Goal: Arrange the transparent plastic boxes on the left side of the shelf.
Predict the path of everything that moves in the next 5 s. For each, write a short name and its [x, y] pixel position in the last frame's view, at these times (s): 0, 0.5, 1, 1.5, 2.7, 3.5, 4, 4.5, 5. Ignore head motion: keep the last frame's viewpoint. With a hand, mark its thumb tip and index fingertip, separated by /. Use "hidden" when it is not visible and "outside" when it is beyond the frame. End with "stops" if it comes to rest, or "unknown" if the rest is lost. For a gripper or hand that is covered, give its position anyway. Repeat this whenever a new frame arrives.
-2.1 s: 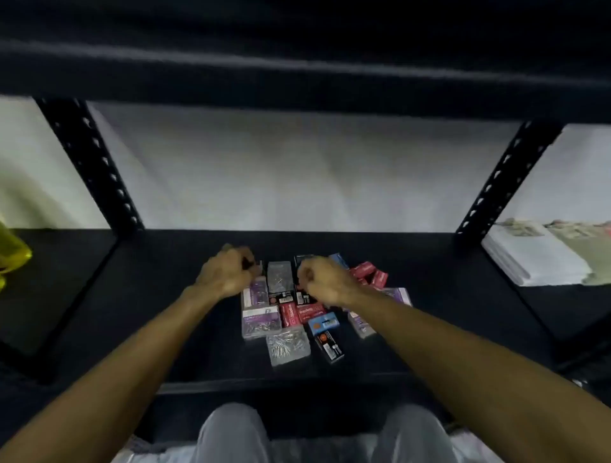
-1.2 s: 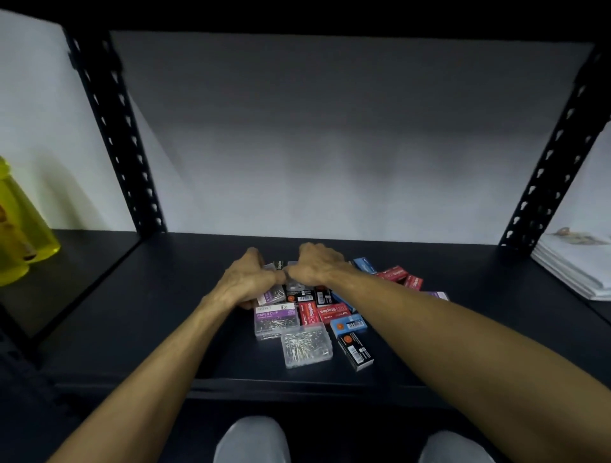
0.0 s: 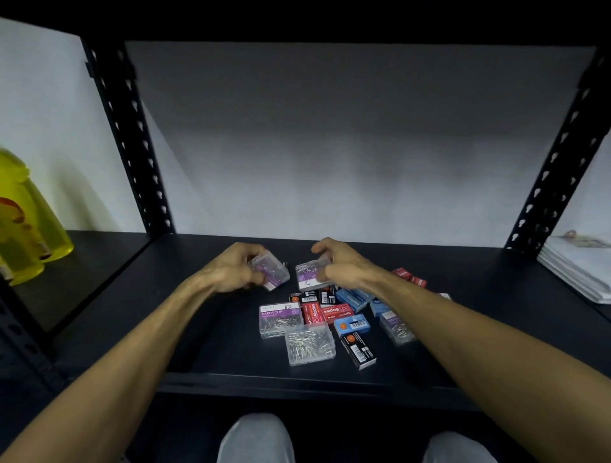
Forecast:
clear paper clip box with purple label: [270, 270] [271, 279] [266, 282] [228, 264] [205, 262] stops
clear paper clip box with purple label: [311, 275] [316, 271] [316, 270] [294, 255] [250, 264] stops
clear paper clip box with purple label: [281, 319] [281, 319] [281, 319] [281, 319] [281, 319] [281, 319] [279, 313] [275, 310] [266, 313]
clear paper clip box with purple label: [310, 345] [310, 345] [310, 345] [310, 345] [310, 345] [302, 347] [309, 332] [321, 317] [317, 318]
left hand: [263, 281]/[269, 268] [273, 277]/[283, 256] [265, 289]/[273, 273] [220, 273]/[232, 257] [220, 243]/[221, 221] [283, 330]/[280, 298] [268, 323]/[281, 299] [259, 317]/[280, 295] [251, 324]/[271, 303]
right hand: [319, 279]/[312, 251] [322, 284]/[311, 252] [317, 277]/[306, 242] [294, 263]/[288, 242] [258, 260]/[257, 235] [302, 372]/[300, 343] [314, 346]/[316, 326] [332, 328]/[320, 305] [324, 328]/[317, 311]

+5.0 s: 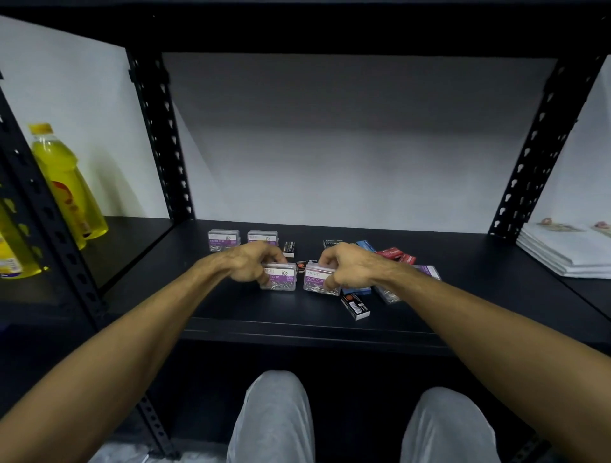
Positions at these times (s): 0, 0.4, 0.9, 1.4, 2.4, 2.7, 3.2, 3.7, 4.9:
clear paper clip box with purple label: [279, 277] [229, 266] [220, 255] stops
clear paper clip box with purple label: [321, 279] [282, 264] [262, 257] [258, 256] stops
clear paper clip box with purple label: [387, 294] [387, 294] [387, 294] [387, 294] [387, 294] [399, 287] [389, 279] [340, 255] [209, 274]
clear paper clip box with purple label: [427, 273] [427, 273] [427, 273] [427, 273] [427, 273] [426, 280] [426, 271] [387, 258] [246, 275]
left hand: [266, 286]/[282, 270] [214, 274]/[233, 259] [204, 263]/[226, 247] [207, 263]/[227, 246] [386, 268]/[388, 259] [411, 295]/[395, 285] [390, 290]/[397, 266] [342, 261]/[349, 247] [199, 281]/[213, 264]
right hand: [327, 286]/[321, 274] [284, 268]/[280, 253] [265, 259]/[261, 242] [261, 258]/[257, 236] [409, 252]/[410, 247] [419, 267]/[440, 278] [435, 281]/[429, 259] [396, 265]/[386, 248] [248, 281]/[243, 262]

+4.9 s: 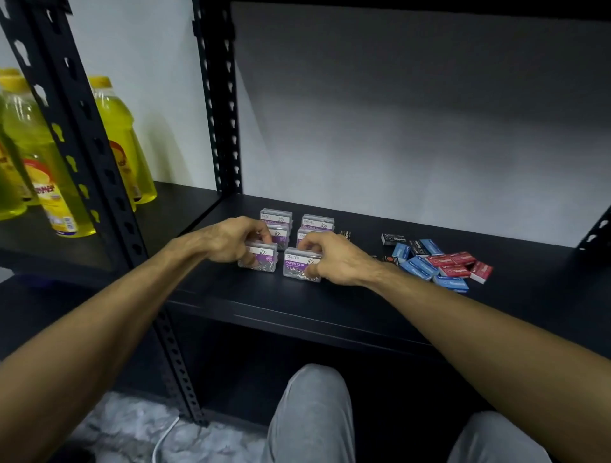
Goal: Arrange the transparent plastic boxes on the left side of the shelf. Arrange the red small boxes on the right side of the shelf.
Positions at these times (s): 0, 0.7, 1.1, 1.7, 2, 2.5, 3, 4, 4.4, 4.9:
small red staple box: [461, 258] [461, 258] [461, 258] [461, 258] [465, 257] [467, 256] [489, 263] [545, 274] stops
small red staple box: [481, 272] [481, 272] [481, 272] [481, 272] [481, 271] [486, 276] [537, 276] [581, 281] [584, 281] [588, 281]
left hand: [250, 264]/[267, 248] [276, 238]/[277, 222] [356, 211]/[354, 204] [468, 247]/[471, 239] [473, 257]/[466, 249] [473, 263]/[474, 248] [486, 264]/[494, 257] [552, 279]/[551, 263] [498, 245]/[492, 236] [426, 246]/[427, 242]
right hand: [303, 271]/[298, 249] [321, 261]/[323, 234] [395, 244]/[395, 231] [503, 260]/[489, 255] [495, 264]/[479, 254] [499, 276]/[485, 260] [554, 278]/[542, 273] [601, 284]/[586, 266] [558, 264]/[553, 244] [467, 261]/[455, 255]

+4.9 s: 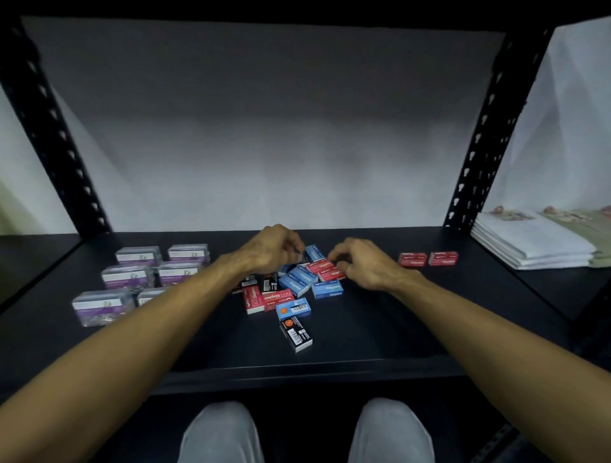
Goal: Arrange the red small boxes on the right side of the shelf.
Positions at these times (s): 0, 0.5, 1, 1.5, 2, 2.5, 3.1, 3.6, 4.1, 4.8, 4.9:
small red staple box: [319, 266] [324, 265] [325, 265] [353, 273] [408, 274] [419, 271] stops
small red staple box: [330, 275] [342, 275] [355, 279] [384, 279] [449, 273] [451, 269] stops
left hand: [299, 256]/[302, 251] [320, 266]/[317, 264] [322, 270]/[320, 257] [349, 276]/[352, 270] [408, 275]/[407, 267] [421, 272]/[419, 262] [367, 250]/[361, 246] [258, 274]/[255, 270] [248, 310]/[259, 283] [249, 312]/[261, 300] [249, 310]/[262, 300]
right hand: [338, 263]/[330, 258] [345, 275]/[341, 268] [362, 279]/[357, 271] [398, 277]/[388, 274] [461, 274]/[453, 266] [463, 269]/[456, 259] [431, 255]/[426, 239] [302, 277]/[297, 270] [280, 299]/[273, 288] [288, 306]/[283, 296] [288, 304]/[285, 297]

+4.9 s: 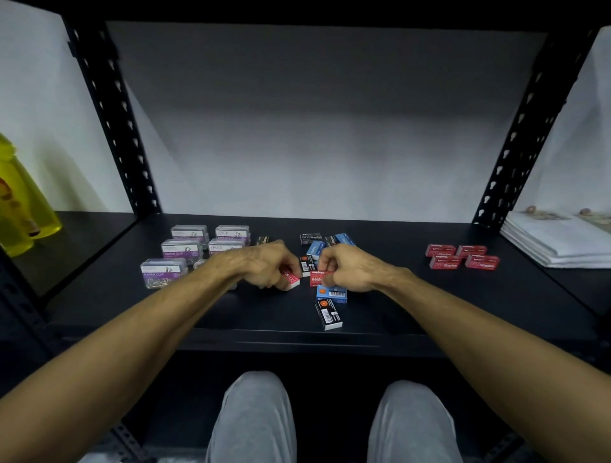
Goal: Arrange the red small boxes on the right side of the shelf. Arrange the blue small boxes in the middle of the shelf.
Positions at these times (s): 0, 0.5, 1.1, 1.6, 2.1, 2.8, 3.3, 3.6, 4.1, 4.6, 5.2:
small red staple box: [290, 279] [295, 277] [305, 268] [386, 267] [455, 279] [465, 276] [458, 273] stops
small red staple box: [321, 279] [331, 270] [338, 260] [422, 273] [488, 283] [497, 277] stops
small blue staple box: [344, 240] [344, 240] [344, 240] [344, 240] [344, 240] [344, 240] [344, 240] [344, 240] [342, 239] [358, 244] [382, 250]
small blue staple box: [334, 260] [334, 260] [334, 260] [334, 260] [334, 260] [334, 260] [334, 260] [334, 260] [338, 261] [335, 261] [352, 252]
left hand: [288, 285]/[299, 277] [294, 286]/[297, 264] [304, 273]/[307, 264] [382, 272]/[386, 265] [448, 284]/[449, 275] [463, 277]/[457, 263] [379, 238]/[376, 240] [323, 233]/[328, 230] [338, 257]/[343, 252] [336, 260]/[335, 254] [354, 252]/[359, 245]
right hand: [323, 281]/[320, 275] [328, 273]/[322, 261] [339, 266]/[330, 253] [431, 278]/[414, 265] [498, 288]/[481, 275] [502, 282]/[490, 261] [439, 248]/[433, 239] [377, 240]/[372, 234] [342, 237]/[343, 234] [364, 247]/[360, 231] [394, 250]/[381, 245]

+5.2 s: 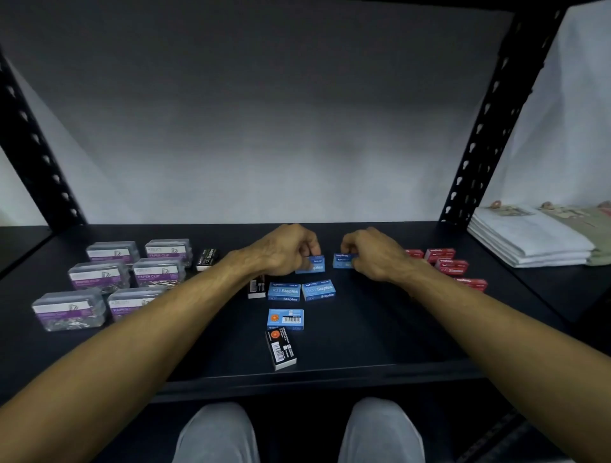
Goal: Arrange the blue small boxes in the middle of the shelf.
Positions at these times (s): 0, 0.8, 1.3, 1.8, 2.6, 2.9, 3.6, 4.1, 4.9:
small blue staple box: [344, 261] [362, 257] [362, 259] stops
small blue staple box: [311, 264] [331, 257] stops
small blue staple box: [284, 291] [284, 291] [284, 291] [287, 293] [324, 278] stops
small blue staple box: [318, 289] [318, 289] [318, 289] [319, 291] [358, 278] [363, 274] stops
left hand: [312, 265]/[318, 257] [332, 259]/[336, 243] [303, 265]/[304, 255] [287, 295]/[286, 286] [325, 280]/[323, 271] [327, 275]/[324, 265] [327, 262]/[320, 252] [273, 252]/[268, 254] [268, 275]/[270, 259]
right hand: [358, 259]/[344, 254] [374, 255]/[360, 244] [338, 262]/[329, 255] [326, 294]/[318, 280] [373, 275]/[364, 271] [378, 271]/[370, 267] [371, 267]/[367, 262] [319, 276]/[314, 272] [288, 331]/[277, 308]

